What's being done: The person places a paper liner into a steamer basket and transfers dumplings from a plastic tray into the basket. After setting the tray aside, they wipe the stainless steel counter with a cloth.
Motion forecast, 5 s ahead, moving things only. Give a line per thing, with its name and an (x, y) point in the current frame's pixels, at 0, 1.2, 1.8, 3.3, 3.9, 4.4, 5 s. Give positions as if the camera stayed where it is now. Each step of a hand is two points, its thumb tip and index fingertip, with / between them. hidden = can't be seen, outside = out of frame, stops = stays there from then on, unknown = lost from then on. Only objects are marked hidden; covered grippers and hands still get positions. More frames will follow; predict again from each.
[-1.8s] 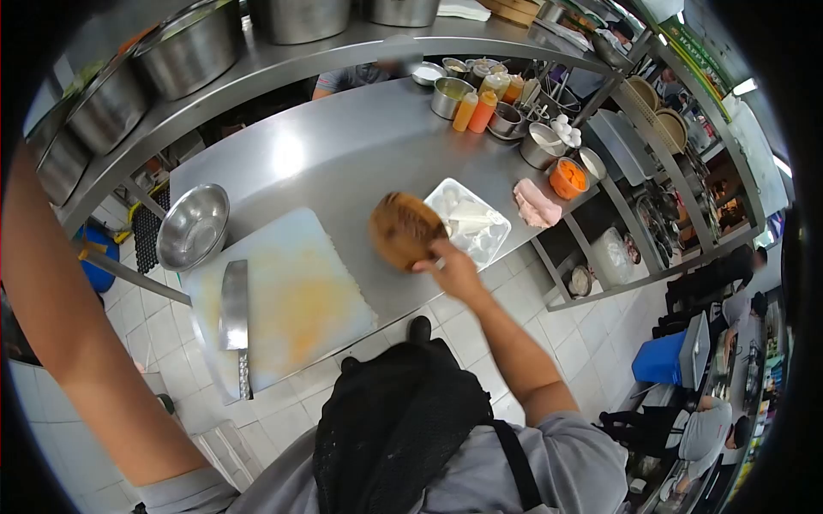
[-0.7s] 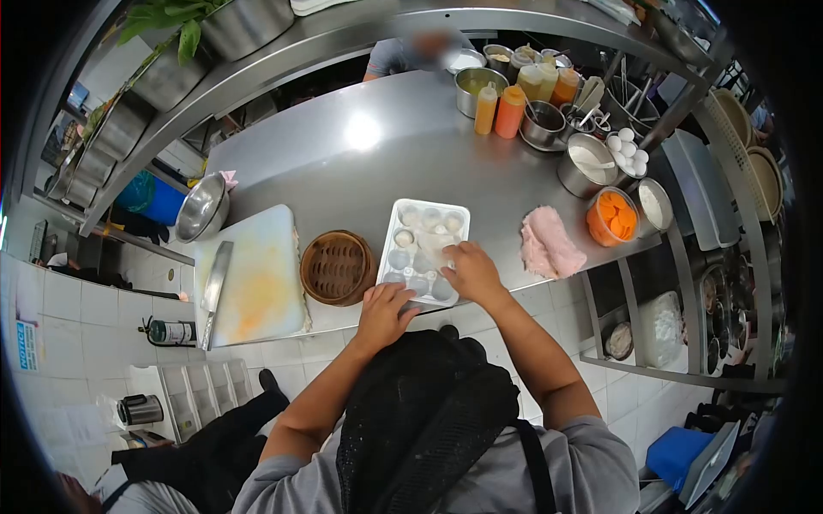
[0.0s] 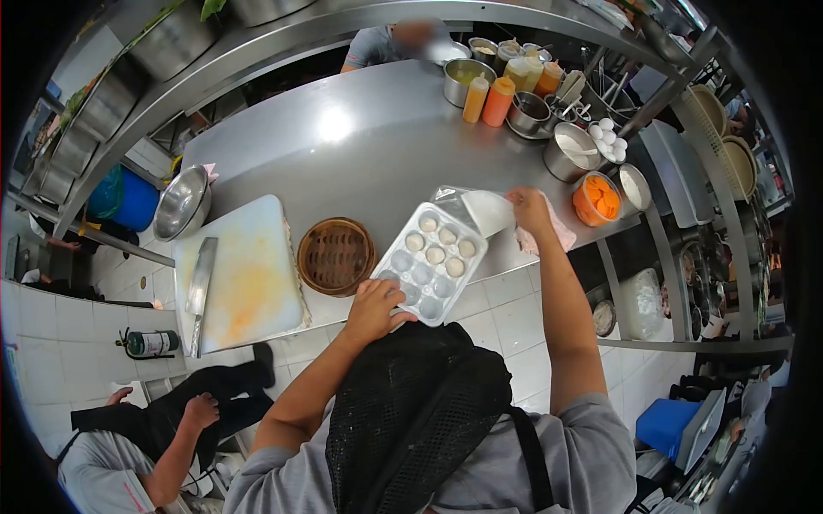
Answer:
white plastic dumpling tray with clear lid: (428, 263) (432, 244) stops
white perforated paper liner: (486, 211) (402, 251) (329, 269) (328, 247) (332, 246) stops
white dumpling: (414, 240) hidden hidden (421, 224) stops
white dumpling: (435, 254) hidden hidden (441, 235) stops
white dumpling: (454, 267) hidden hidden (460, 245) stops
left hand: (413, 315)/(400, 298) (396, 284)/(376, 240) (296, 281)/(312, 257) (341, 269)/(320, 244) (330, 270)/(325, 250) (339, 255)/(341, 231) (331, 270)/(335, 231)
right hand: (515, 194)/(509, 190) (421, 248)/(421, 246) (342, 234)/(336, 231) (347, 259)/(341, 245) (351, 256)/(342, 240) (347, 224)/(351, 217) (346, 242)/(339, 231)

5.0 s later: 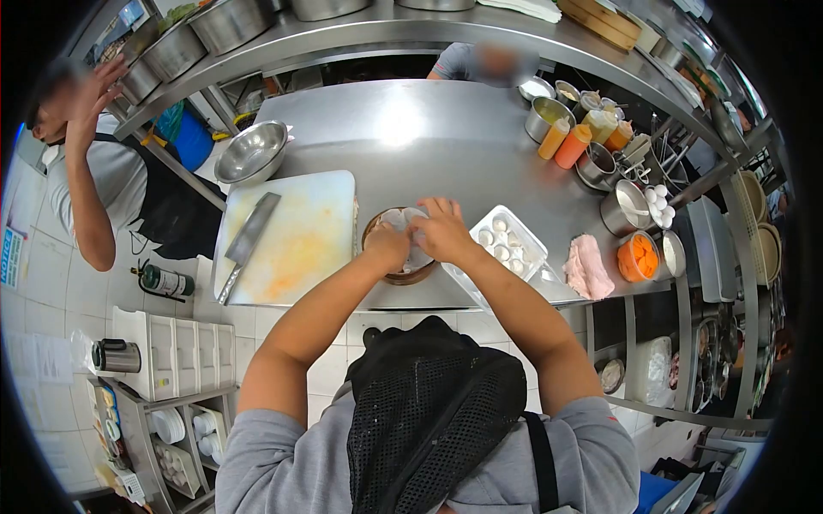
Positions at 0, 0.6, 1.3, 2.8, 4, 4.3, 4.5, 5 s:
white plastic dumpling tray with clear lid: (496, 256) (496, 256) (503, 259) (372, 327) (350, 368) (350, 372) (351, 380) (353, 389)
white dumpling: (485, 238) (485, 238) (485, 236) (353, 306) (330, 358) (330, 365) (330, 375) (331, 386)
white dumpling: (500, 253) (500, 253) (501, 253) (382, 304) (356, 356) (355, 365) (354, 375) (354, 387)
white dumpling: (516, 266) (516, 266) (518, 268) (408, 302) (379, 353) (378, 361) (377, 371) (376, 383)
left hand: (394, 256)/(407, 221) (400, 257)/(403, 232) (492, 274)/(491, 251) (312, 298)/(347, 301) (291, 332)/(330, 337) (297, 338)/(334, 345) (302, 347)/(337, 356) (307, 358)/(340, 369)
right hand: (420, 233)/(416, 221) (420, 240)/(422, 229) (554, 255)/(556, 252) (404, 322)/(407, 312) (370, 355)/(366, 355) (369, 358)/(366, 360) (369, 365)/(365, 368) (372, 376)/(366, 380)

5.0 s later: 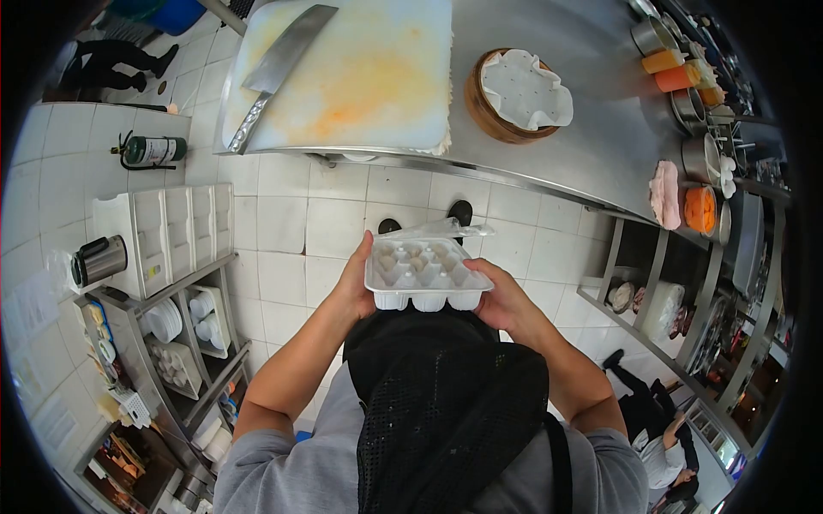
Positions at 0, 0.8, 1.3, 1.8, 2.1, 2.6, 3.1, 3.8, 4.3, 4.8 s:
white plastic dumpling tray with clear lid: (426, 270) (436, 247) (461, 226) (550, 198) (561, 184) (515, 157) (500, 156) (489, 157) (442, 148) (354, 145)
white dumpling: (387, 261) (388, 228) (410, 198) (512, 172) (546, 170) (484, 137) (463, 129) (465, 143) (474, 114) (516, 91)
white dumpling: (417, 263) (430, 223) (462, 201) (547, 177) hidden hidden hidden hidden hidden (344, 125)
white dumpling: (447, 261) (469, 215) (509, 203) hidden hidden hidden hidden hidden hidden (383, 108)
left hand: (369, 226)/(409, 240) (367, 207)/(408, 205) (377, 162)/(429, 167) (506, 128)/(520, 144) (532, 119)/(529, 131) (478, 86)/(475, 119) (452, 81)/(449, 107) (449, 84)/(436, 105) (373, 89)/(385, 113) (257, 122)/(301, 113)
right hand: (469, 259)/(449, 260) (494, 254)/(487, 213) (520, 235)/(544, 188) (550, 221)/(575, 169) (553, 193)/(566, 150) (488, 151)/(495, 107) (469, 150)/(476, 108) (467, 158)/(471, 114) (473, 134)/(467, 95) (526, 99)/(516, 75)

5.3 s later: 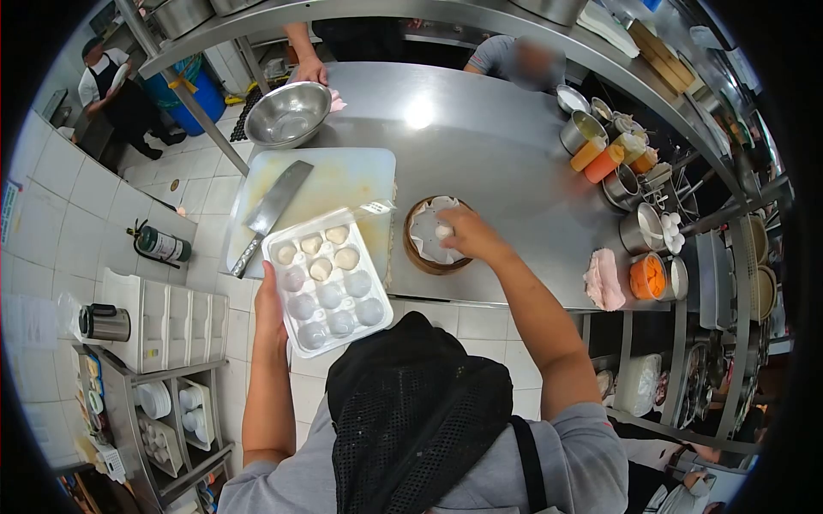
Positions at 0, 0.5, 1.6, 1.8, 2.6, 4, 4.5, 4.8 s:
white plastic dumpling tray with clear lid: (327, 283) (359, 269) (364, 271) (366, 269) (361, 274) (341, 273) (368, 278) (366, 277)
white dumpling: (320, 269) (352, 252) (360, 260) (361, 258) (369, 269) (425, 243) hidden hidden
white dumpling: (346, 258) (378, 242) hidden hidden hidden (356, 243) (392, 249) (392, 251)
left hand: (266, 258)/(294, 252) (304, 238)/(342, 230) (309, 238)/(339, 226) (313, 238)/(338, 228) (310, 237)/(343, 233) (280, 247)/(316, 235) (300, 247)/(336, 230) (307, 253)/(338, 233)
right hand: (446, 241)/(440, 219) (377, 265)/(372, 240) (363, 289)/(357, 242) (365, 286)/(358, 245) (374, 278)/(357, 258) (445, 211)/(446, 191) (394, 223)/(390, 230) (399, 219)/(386, 235)

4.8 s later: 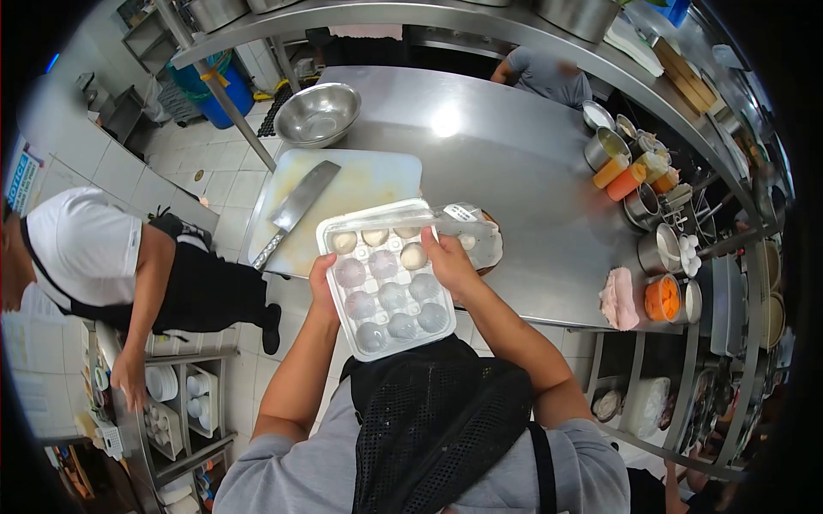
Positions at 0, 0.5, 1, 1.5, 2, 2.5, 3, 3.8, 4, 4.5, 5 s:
white plastic dumpling tray with clear lid: (386, 280) (385, 279) (385, 271) (378, 254) (397, 247) (396, 256) (405, 255) (408, 256) stops
white dumpling: (413, 256) (412, 255) (410, 245) (398, 224) (382, 219) (366, 245) (377, 247) (379, 254) (384, 253) stops
left hand: (330, 252)/(361, 235) (331, 267)/(365, 235) (338, 255)/(368, 232) (335, 254)/(365, 226) (307, 279)/(366, 237) (325, 259)/(358, 242) (327, 246)/(367, 237) (348, 264)/(372, 251) (363, 270)/(375, 254) (364, 262)/(374, 247) (362, 256)/(374, 242)
right hand: (422, 225)/(408, 240) (420, 225)/(411, 234) (436, 214)/(434, 213) (410, 247)/(421, 236) (400, 231)/(414, 200) (399, 250)/(387, 220) (389, 272)/(397, 228) (386, 274)/(389, 235) (383, 266)/(392, 234) (386, 263)/(394, 231) (386, 263)/(393, 239)

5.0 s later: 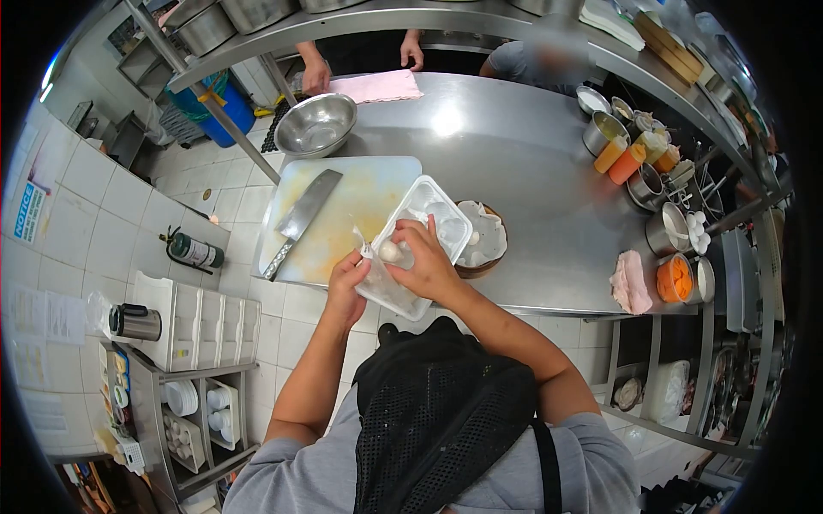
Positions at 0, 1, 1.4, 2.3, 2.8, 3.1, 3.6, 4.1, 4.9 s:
white plastic dumpling tray with clear lid: (414, 248) (413, 246) (354, 243) (345, 251) (359, 247) (373, 237) (410, 218) stops
white dumpling: (390, 251) (398, 248) (488, 215) hidden hidden hidden hidden hidden hidden
left hand: (366, 258)/(378, 244) (360, 255)/(376, 247) (292, 260)/(318, 250) (286, 268)/(312, 255) (295, 264)/(324, 252) (304, 258)/(338, 245) (372, 280)/(375, 252) (386, 286)/(385, 256) (322, 264)/(393, 243)
right hand: (391, 263)/(396, 238) (396, 257)/(405, 227) (481, 220)/(479, 203) (460, 228)/(462, 209) (456, 225)/(462, 209) (434, 219)/(445, 206) (453, 222)/(437, 235) (460, 225)/(442, 245) (457, 230)/(438, 234)

